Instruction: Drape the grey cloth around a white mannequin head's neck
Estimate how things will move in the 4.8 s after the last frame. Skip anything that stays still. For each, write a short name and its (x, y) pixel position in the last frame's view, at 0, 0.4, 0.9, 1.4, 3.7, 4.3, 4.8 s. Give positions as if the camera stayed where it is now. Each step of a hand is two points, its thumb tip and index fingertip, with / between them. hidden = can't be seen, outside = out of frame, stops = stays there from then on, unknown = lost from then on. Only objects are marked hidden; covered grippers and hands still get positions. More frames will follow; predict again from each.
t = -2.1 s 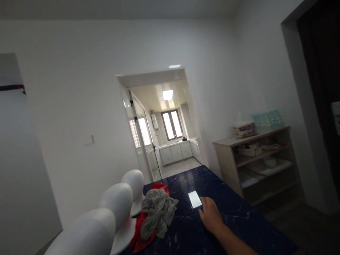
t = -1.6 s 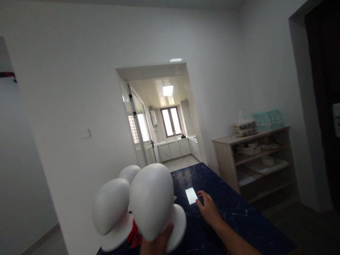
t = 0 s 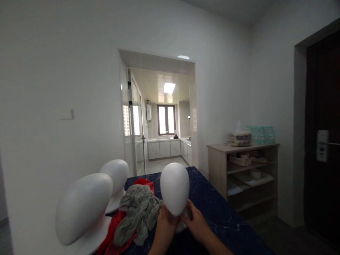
grey cloth: (138, 212) (138, 212) (138, 212) (138, 212) hidden (134, 201) outside
right hand: (183, 216)/(183, 198) (183, 217)/(183, 198) (183, 217)/(182, 200) (183, 217)/(182, 199) (188, 214)/(189, 199) (206, 197)/(206, 190) (145, 227)/(139, 228)

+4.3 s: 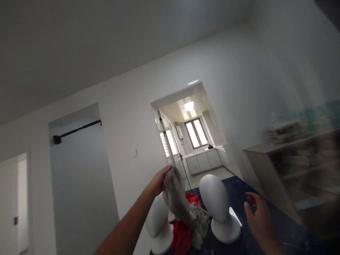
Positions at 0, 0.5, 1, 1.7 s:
grey cloth: (182, 203) (184, 235) (189, 237) (185, 211)
left hand: (172, 167)/(173, 170) (182, 201)/(187, 200) (175, 229)/(175, 229) (163, 161)/(170, 157)
right hand: (245, 202)/(244, 196) (192, 219)/(188, 220) (189, 216)/(191, 215) (197, 227)/(193, 217)

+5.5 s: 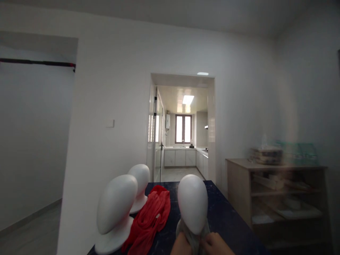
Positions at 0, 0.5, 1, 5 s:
grey cloth: (192, 239) (193, 239) (193, 240) (190, 251)
right hand: (200, 241)/(204, 254) (203, 243)/(201, 249) (202, 242)/(200, 246) (201, 241)/(197, 237)

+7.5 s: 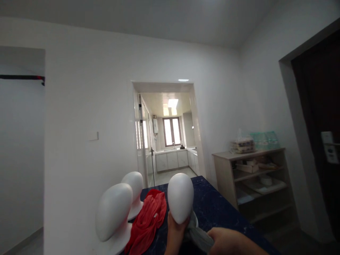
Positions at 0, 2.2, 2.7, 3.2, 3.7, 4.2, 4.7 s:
white mannequin head: (181, 200) (209, 165) (192, 176) stops
white mannequin head: (114, 216) (114, 216) (114, 216) (114, 216) (114, 216) (114, 216) (125, 203)
grey cloth: (199, 237) hidden (210, 191) (205, 190) stops
right hand: outside/(207, 253) (209, 175)/(216, 169) (193, 188)/(199, 182) (203, 213)/(207, 204) (205, 220)/(207, 215) stops

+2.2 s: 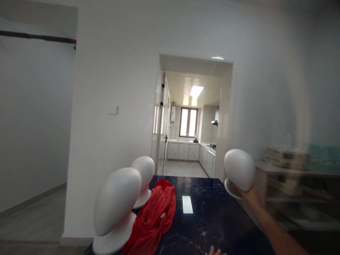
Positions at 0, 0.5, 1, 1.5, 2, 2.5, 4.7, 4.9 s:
white mannequin head: (239, 172) (212, 179) stops
white mannequin head: (117, 207) (117, 207) (117, 207) (117, 207) (118, 201) (130, 203) hidden hidden
right hand: (235, 184)/(245, 179) (210, 192)/(217, 186) (220, 230)/(225, 218) (225, 243)/(226, 235) (227, 245)/(226, 236) (225, 245)/(225, 234) (228, 246)/(227, 236) (225, 245)/(226, 237)

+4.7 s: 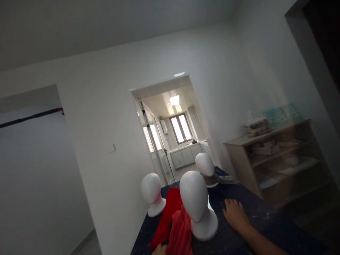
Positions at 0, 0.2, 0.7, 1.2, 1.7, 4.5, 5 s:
red cloth: hidden hidden (160, 235) (169, 224) (185, 191) (181, 209) (181, 210)
right hand: (226, 209)/(225, 202) (224, 208)/(225, 204) (224, 193)/(224, 192) (182, 216)/(188, 181) (197, 202)/(196, 198) unknown

